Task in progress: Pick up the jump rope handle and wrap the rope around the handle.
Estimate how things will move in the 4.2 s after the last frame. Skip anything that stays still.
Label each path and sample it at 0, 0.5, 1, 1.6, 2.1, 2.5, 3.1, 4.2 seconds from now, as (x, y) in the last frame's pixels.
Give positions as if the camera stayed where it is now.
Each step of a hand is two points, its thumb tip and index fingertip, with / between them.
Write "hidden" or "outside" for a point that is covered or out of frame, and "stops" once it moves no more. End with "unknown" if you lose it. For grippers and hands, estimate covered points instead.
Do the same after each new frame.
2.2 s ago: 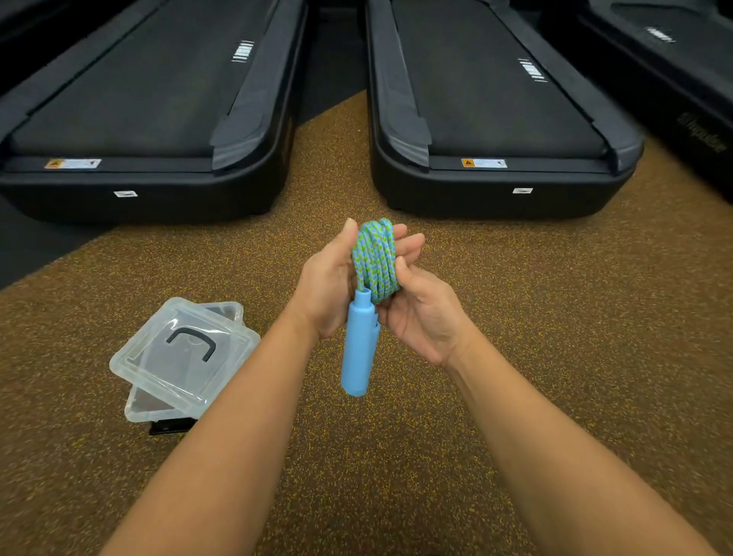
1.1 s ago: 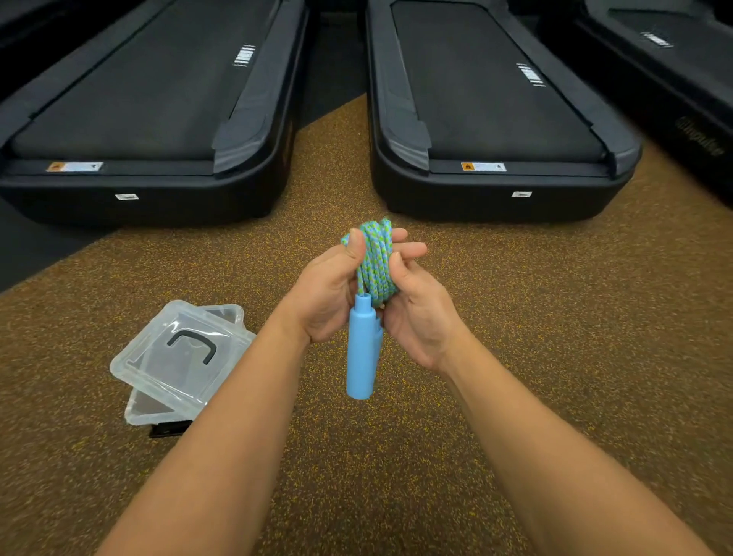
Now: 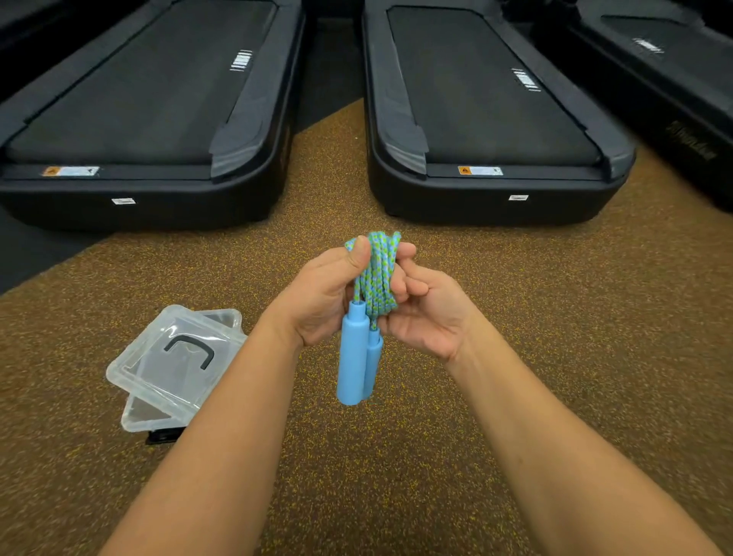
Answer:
green and blue jump rope with blue handles: (365, 308) (360, 311) (356, 312) (359, 315) (370, 319) (375, 313) (397, 291) (398, 252)
left hand: (370, 238)/(412, 258) (366, 238)/(409, 263) (351, 225)/(396, 284) (409, 275)/(406, 286) (387, 259)/(418, 291) (398, 274)/(418, 296) (426, 243)/(427, 256) (429, 233)/(393, 218)
right hand: (396, 253)/(412, 286) (378, 274)/(373, 265) (377, 269)/(363, 254) (377, 270)/(363, 253) (385, 285)/(363, 258) (391, 264)/(372, 246) (398, 236)/(389, 216) (406, 223)/(379, 212)

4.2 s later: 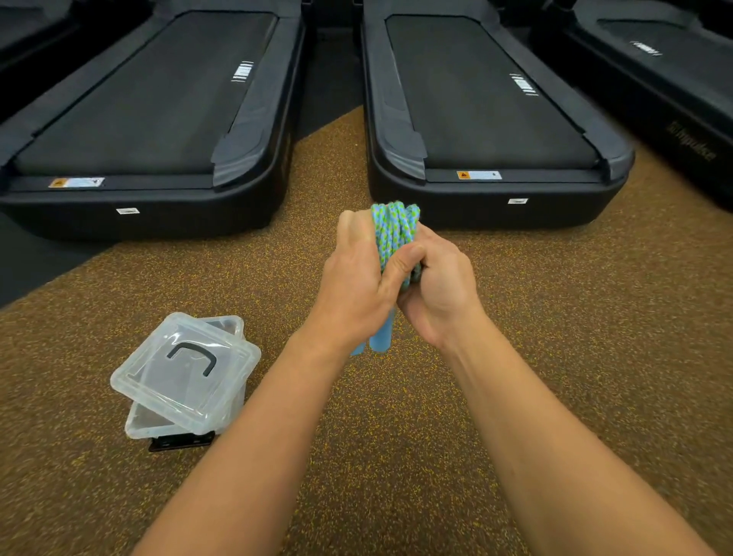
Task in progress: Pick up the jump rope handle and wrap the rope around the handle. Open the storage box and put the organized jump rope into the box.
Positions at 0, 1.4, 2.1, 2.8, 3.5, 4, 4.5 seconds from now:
green and blue jump rope with blue handles: (393, 258) (378, 281) (350, 292) (314, 302) (263, 304) (242, 316) (235, 315)
left hand: (422, 239)/(388, 225) (383, 241)/(395, 243) (354, 227)/(360, 215) (308, 228)/(314, 216) (264, 225)/(268, 215) (240, 254)/(250, 243) (195, 289)/(200, 286)
right hand: (400, 229)/(373, 219) (384, 226)/(362, 217) (364, 214)/(323, 242) (298, 256)/(293, 219) (243, 279)/(275, 210) (231, 295)/(232, 243) (226, 299)/(237, 257)

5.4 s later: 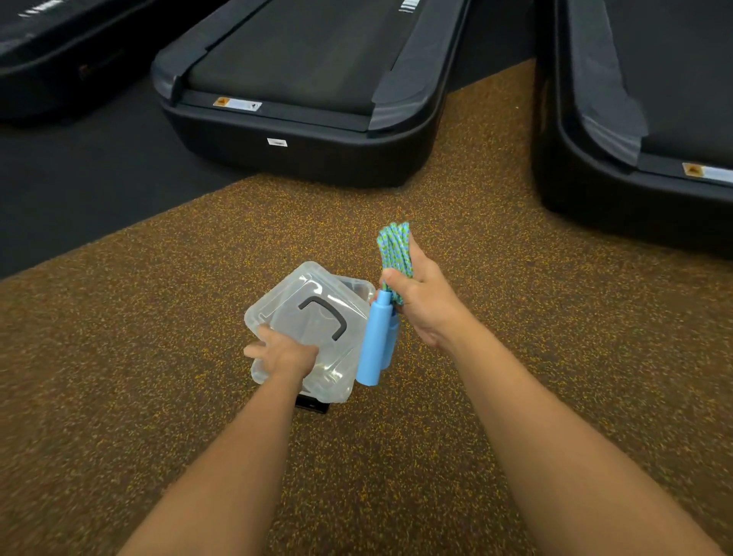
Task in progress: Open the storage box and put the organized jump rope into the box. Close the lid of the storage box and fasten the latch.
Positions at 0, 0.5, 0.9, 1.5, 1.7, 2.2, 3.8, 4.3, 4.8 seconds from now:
green and blue jump rope with blue handles: (386, 298) (369, 308) (348, 289) (333, 326) (321, 322) (319, 340) (311, 360) (314, 355) (308, 337)
clear plastic lid with black handle: (312, 330) (308, 329) (266, 289) (251, 258) (258, 257) (272, 261) (280, 268) stops
left hand: (318, 352)/(272, 333) (301, 346)/(293, 339) (258, 312)/(250, 303) (246, 290)/(236, 286) (250, 289)/(240, 278) (260, 289)/(255, 285) (267, 294)/(259, 284) (270, 299)/(263, 288) (274, 297)/(268, 285)
right hand: (384, 278)/(399, 237) (366, 287)/(385, 245) (351, 268)/(375, 227) (339, 305)/(367, 282) (330, 305)/(355, 283) (327, 321)/(344, 308) (319, 334)/(359, 319) (355, 308)/(366, 316) (356, 281)/(332, 287)

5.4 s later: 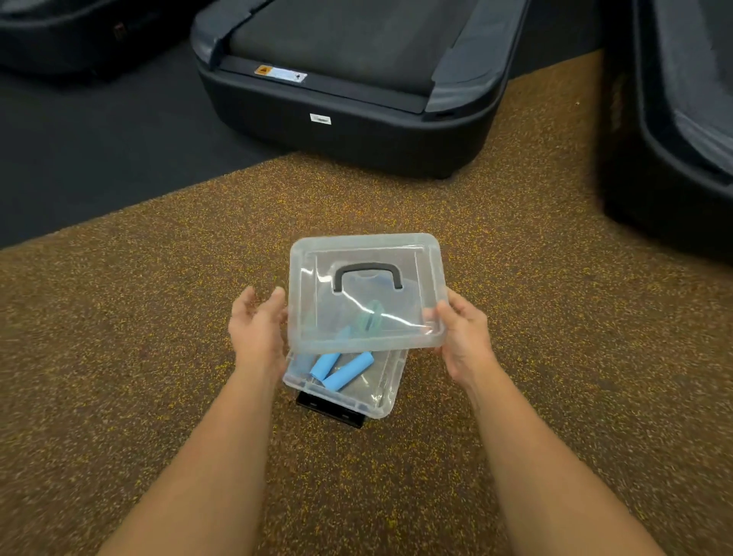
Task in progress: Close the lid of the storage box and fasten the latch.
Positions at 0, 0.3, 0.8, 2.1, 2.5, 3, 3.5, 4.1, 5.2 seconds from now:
green and blue jump rope with blue handles: (355, 344) (355, 344) (355, 344) (355, 344) (355, 344) (355, 344) (355, 344) (373, 349) (403, 373)
clear plastic lid with black handle: (366, 292) (362, 314) (372, 315) (357, 332) (355, 334) (355, 335) (357, 336) (371, 344) (403, 371)
clear plastic storage box with black latches: (354, 346) (354, 346) (354, 346) (354, 346) (354, 346) (354, 346) (356, 348) (371, 353) (406, 379)
left hand: (284, 294)/(256, 288) (286, 292)/(261, 277) (301, 326)/(289, 301) (299, 343)/(292, 348) (297, 349)/(288, 355) (291, 350)/(290, 350) (284, 357)/(287, 351) (303, 352)/(312, 345) (336, 326)/(333, 317)
right hand: (432, 307)/(430, 286) (434, 300)/(425, 286) (435, 280)/(455, 280) (414, 303)/(430, 280) (415, 304)/(429, 278) (415, 302)/(418, 287) (413, 304)/(419, 287) (431, 314)/(434, 306) (484, 372)/(486, 375)

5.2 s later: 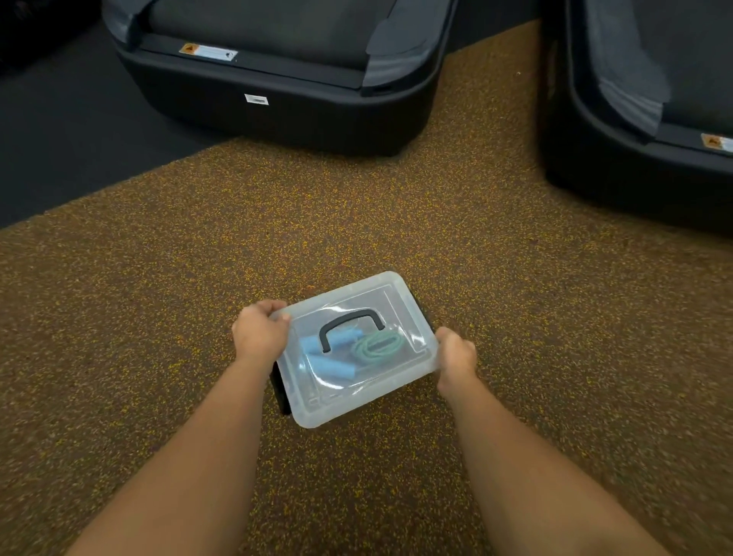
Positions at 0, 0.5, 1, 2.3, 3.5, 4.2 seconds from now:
left hand: (284, 311)/(281, 302) (286, 327)/(270, 313) (299, 336)/(272, 348) (284, 348)/(270, 350) (282, 349)/(267, 345) (275, 350)/(266, 312)
right hand: (433, 340)/(434, 342) (429, 328)/(431, 335) (406, 321)/(419, 327) (415, 318)/(421, 298) (416, 330)/(420, 300) (419, 338)/(443, 318)

